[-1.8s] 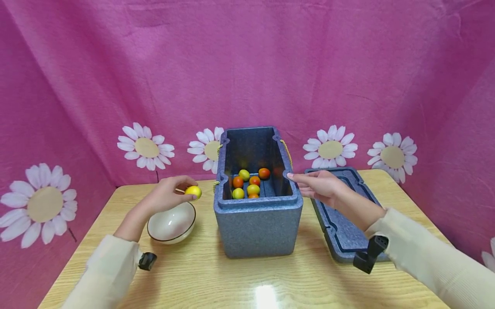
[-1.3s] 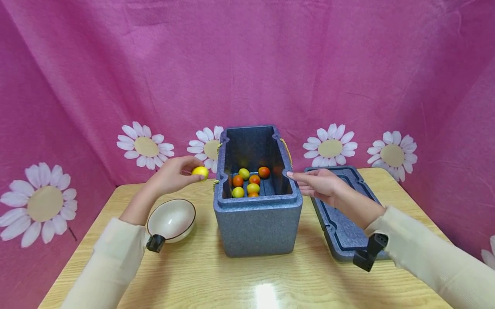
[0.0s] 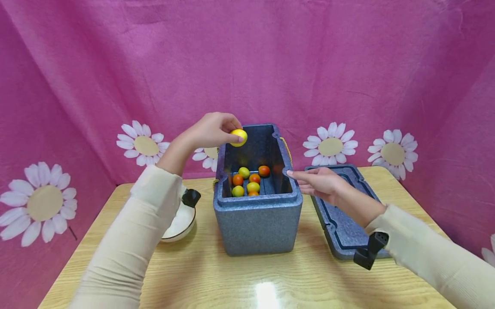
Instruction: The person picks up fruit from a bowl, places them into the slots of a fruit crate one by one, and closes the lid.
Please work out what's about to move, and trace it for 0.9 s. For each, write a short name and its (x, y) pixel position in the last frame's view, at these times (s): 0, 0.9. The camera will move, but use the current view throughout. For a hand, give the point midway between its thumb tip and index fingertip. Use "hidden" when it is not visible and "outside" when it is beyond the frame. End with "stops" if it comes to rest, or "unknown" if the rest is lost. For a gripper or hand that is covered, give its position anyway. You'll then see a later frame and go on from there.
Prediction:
small yellow citrus fruit: (239, 137) (263, 136)
left hand: (245, 137) (269, 135)

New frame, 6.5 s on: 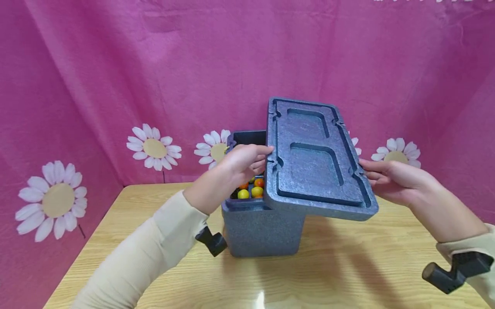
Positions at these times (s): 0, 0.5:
blue-gray foam crate lid: (314, 156) (280, 147)
left hand: (272, 149) (244, 145)

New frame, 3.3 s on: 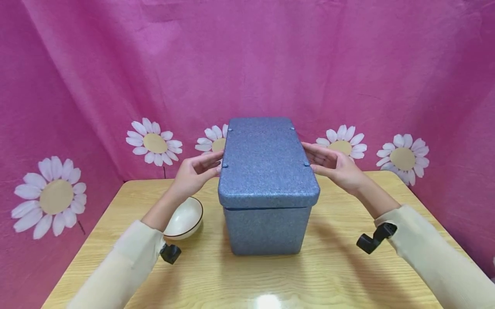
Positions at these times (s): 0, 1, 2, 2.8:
left hand: (226, 161) (229, 162) (229, 164) (242, 130)
right hand: (306, 156) (306, 160) (304, 161) (286, 127)

